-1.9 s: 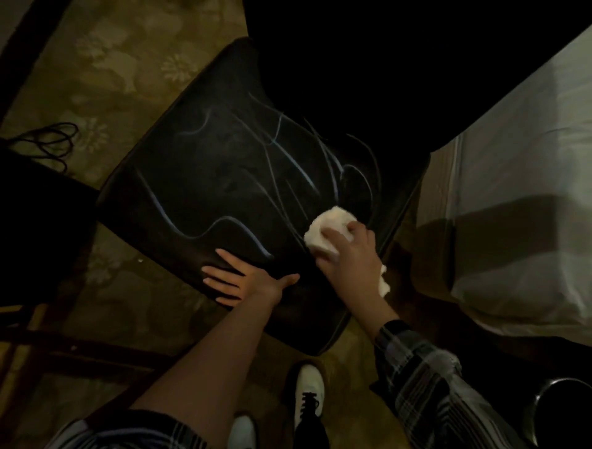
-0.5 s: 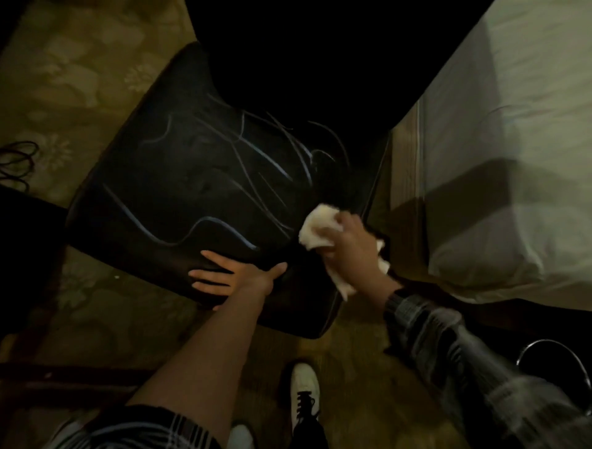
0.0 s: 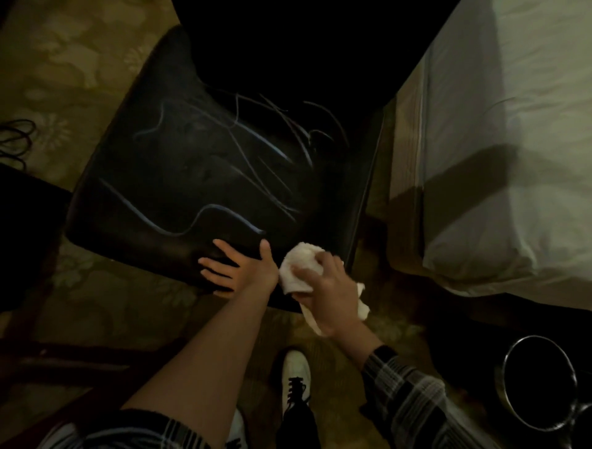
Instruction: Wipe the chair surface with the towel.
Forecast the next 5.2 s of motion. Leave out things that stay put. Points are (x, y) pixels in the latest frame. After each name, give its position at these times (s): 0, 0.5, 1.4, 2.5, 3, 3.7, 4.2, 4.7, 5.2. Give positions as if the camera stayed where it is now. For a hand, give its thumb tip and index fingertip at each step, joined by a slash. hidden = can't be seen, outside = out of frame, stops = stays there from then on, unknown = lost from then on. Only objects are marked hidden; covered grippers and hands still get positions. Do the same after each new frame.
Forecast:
white towel: (302, 268) (295, 259) (287, 208) (317, 213) (333, 160) (354, 118) (352, 108) (343, 126) (339, 150)
left hand: (266, 240)/(213, 241) (258, 241)/(212, 241) (244, 252)/(210, 247) (270, 251)/(228, 275) (292, 230)/(262, 255) (338, 204)/(293, 192) (338, 200)/(294, 191) (342, 192)/(299, 182) (340, 187)/(304, 178)
right hand: (293, 305)/(295, 275) (281, 279)/(283, 254) (277, 227)/(282, 208) (305, 231)/(312, 212) (325, 172)/(332, 158) (346, 120)/(352, 115) (342, 108)/(348, 105) (337, 134)/(338, 126) (333, 161)/(332, 150)

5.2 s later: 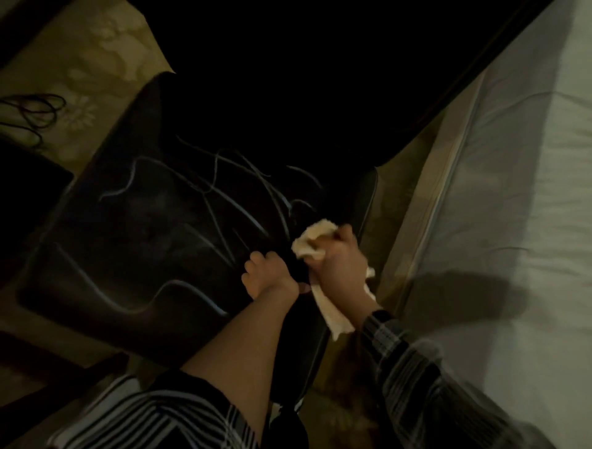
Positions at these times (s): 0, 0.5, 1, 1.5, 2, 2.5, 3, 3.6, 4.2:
white towel: (315, 243) (320, 218) (311, 227) (300, 171) (300, 228) (233, 316) (224, 341) (245, 325) (278, 311)
black leather swivel chair: (222, 200) (220, 200) (222, 197) (224, 198) (214, 198) (210, 198) (210, 201) (213, 199) (218, 201)
left hand: (305, 282)/(272, 258) (316, 275)/(275, 250) (312, 265)/(278, 247) (317, 264)/(288, 244) (161, 281)/(136, 252) (148, 316)/(125, 270) (151, 321)/(129, 270) (161, 327)/(134, 276) (174, 334)/(146, 286)
right hand: (304, 254)/(310, 239) (310, 228)/(320, 217) (299, 237)/(306, 223) (291, 178)/(300, 169) (285, 233)/(300, 223) (224, 330)/(228, 314) (208, 351)/(220, 329) (229, 339)/(238, 320) (268, 328)/(276, 309)

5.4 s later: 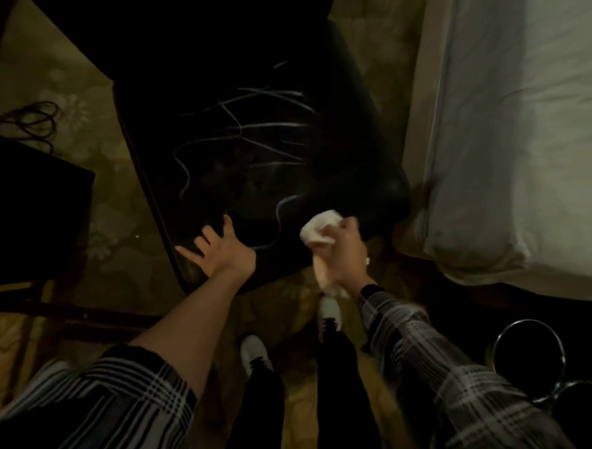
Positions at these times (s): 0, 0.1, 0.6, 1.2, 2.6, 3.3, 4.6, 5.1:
white towel: (321, 233) (367, 217) (343, 225) (332, 247) (269, 219) (240, 253) (168, 233) (183, 213)
black leather swivel chair: (250, 131) (248, 130) (252, 131) (254, 131) (249, 131) (246, 132) (231, 140) (235, 139)
left hand: (246, 248)/(222, 213) (246, 249)/(222, 214) (259, 248)/(225, 214) (258, 253)/(232, 217) (197, 256)/(209, 273) (184, 260)/(204, 275) (166, 272)/(199, 273) (163, 286)/(207, 281)
right hand: (315, 241)/(322, 225) (359, 210)/(369, 204) (334, 227)/(344, 214) (323, 227)/(335, 221) (257, 231)/(268, 216) (231, 266)/(235, 247) (156, 238)/(153, 219) (168, 217)/(167, 198)

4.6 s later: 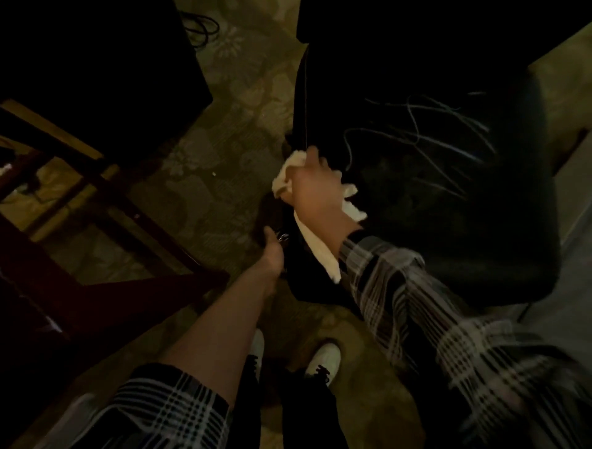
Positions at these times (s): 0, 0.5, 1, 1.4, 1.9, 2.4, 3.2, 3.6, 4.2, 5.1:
white towel: (296, 190) (322, 180) (305, 234) (325, 248) (327, 193) (338, 265) (343, 260) (399, 234) (462, 258) (489, 310)
black leather swivel chair: (424, 141) (427, 142) (420, 137) (423, 142) (422, 147) (416, 167) (423, 181) (424, 176) (438, 181) (446, 187)
left hand: (272, 225)/(287, 245) (257, 236)/(289, 257) (262, 243)/(295, 271) (262, 241)/(296, 263) (286, 196)/(291, 194) (283, 200)/(293, 202) (300, 203)/(298, 185) (357, 197)/(355, 191) (448, 228)/(463, 233) (496, 258)/(509, 243)
right hand: (285, 187)/(290, 168) (308, 175)/(316, 157) (298, 243)/(299, 224) (312, 279)/(318, 254) (310, 184)/(321, 168) (320, 273)/(330, 260) (327, 266)/(338, 252) (386, 219)/(397, 218) (453, 243)/(456, 245) (487, 300)/(495, 297)

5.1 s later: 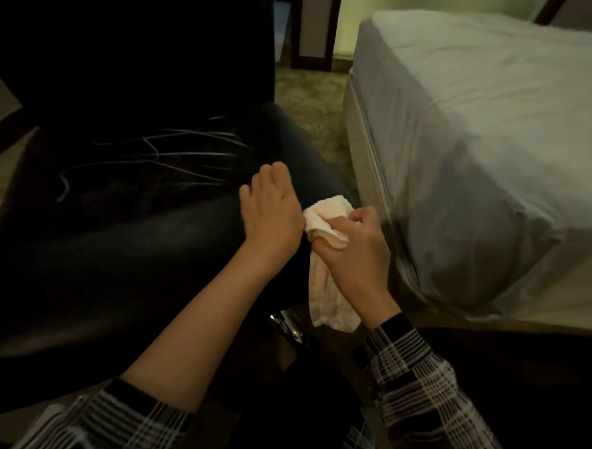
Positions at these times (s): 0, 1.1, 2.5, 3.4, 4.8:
white towel: (327, 241) (341, 244) (313, 171) (290, 174) (190, 178)
black leather swivel chair: (162, 159) (182, 156) (183, 153) (175, 151) (157, 155)
left hand: (282, 192)/(279, 174) (286, 179)/(277, 191) (280, 173)/(269, 195) (258, 157)/(261, 178) (121, 186)/(121, 200)
right hand: (312, 232)/(321, 226) (323, 219)/(336, 224) (298, 152)/(301, 155) (272, 178)/(278, 174) (177, 181)/(187, 164)

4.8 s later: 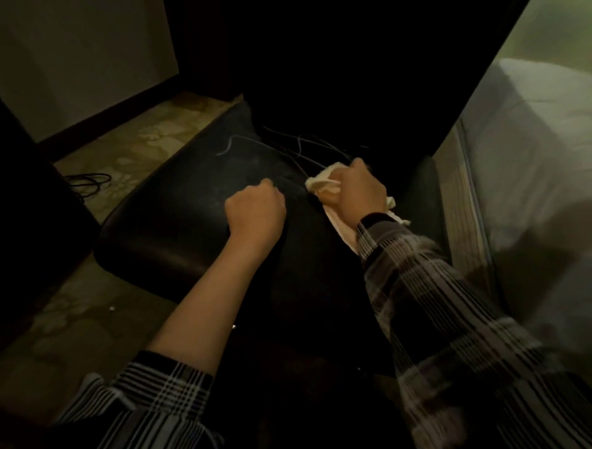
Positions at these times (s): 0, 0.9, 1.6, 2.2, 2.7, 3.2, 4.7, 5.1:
white towel: (327, 188) (309, 185) (290, 168) (270, 163) (266, 167) (256, 203) (210, 161) (202, 142)
black leather swivel chair: (310, 162) (313, 157) (314, 158) (305, 154) (311, 156) (301, 161) (301, 156) (300, 153)
left hand: (274, 182)/(265, 193) (270, 178)/(264, 194) (240, 170)/(236, 185) (238, 166)/(233, 180) (183, 172)/(158, 158) (184, 193)/(145, 177) (163, 181)/(154, 174) (153, 154)/(150, 157)
right hand: (316, 189)/(326, 175) (303, 188)/(311, 173) (281, 172)/(289, 156) (261, 169)/(268, 156) (257, 169)/(266, 155) (241, 210)/(252, 200) (198, 163)/(207, 157) (196, 143)/(201, 134)

